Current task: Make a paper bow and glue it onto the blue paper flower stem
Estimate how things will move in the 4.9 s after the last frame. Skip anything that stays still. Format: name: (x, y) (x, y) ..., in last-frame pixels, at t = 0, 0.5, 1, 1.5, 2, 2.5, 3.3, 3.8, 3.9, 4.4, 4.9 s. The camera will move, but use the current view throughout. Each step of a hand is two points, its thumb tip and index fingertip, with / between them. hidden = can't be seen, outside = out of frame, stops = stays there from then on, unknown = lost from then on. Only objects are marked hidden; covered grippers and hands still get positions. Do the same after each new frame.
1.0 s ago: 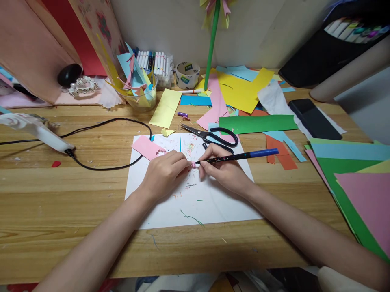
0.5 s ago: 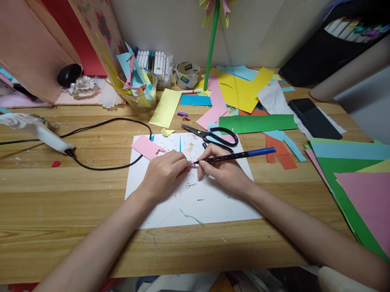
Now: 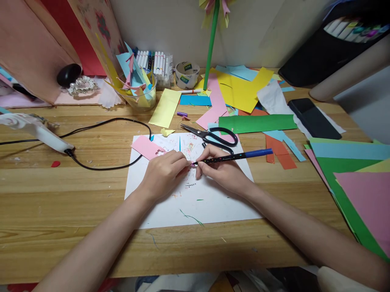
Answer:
black marker pen with blue end: (233, 157) (233, 157) (234, 155) (234, 157) (235, 157) (244, 153) (232, 151) (244, 153) (236, 165) (230, 183) (233, 181)
left hand: (188, 165)/(188, 168) (188, 165)/(188, 168) (188, 165)/(187, 168) (188, 165)/(187, 168) (187, 165)/(187, 168) (187, 163)/(186, 164) (196, 162)/(190, 170) (194, 162)/(188, 168) (193, 161)/(188, 168) (194, 169)/(194, 181) (198, 171)/(194, 172)
right hand: (200, 166)/(202, 166) (200, 167)/(203, 166) (201, 166)/(203, 165) (202, 166)/(203, 165) (201, 164)/(204, 165) (206, 156)/(210, 157) (206, 155)/(204, 157) (215, 145)/(209, 147) (209, 151)/(204, 149) (204, 174)/(207, 168) (204, 171)/(209, 165)

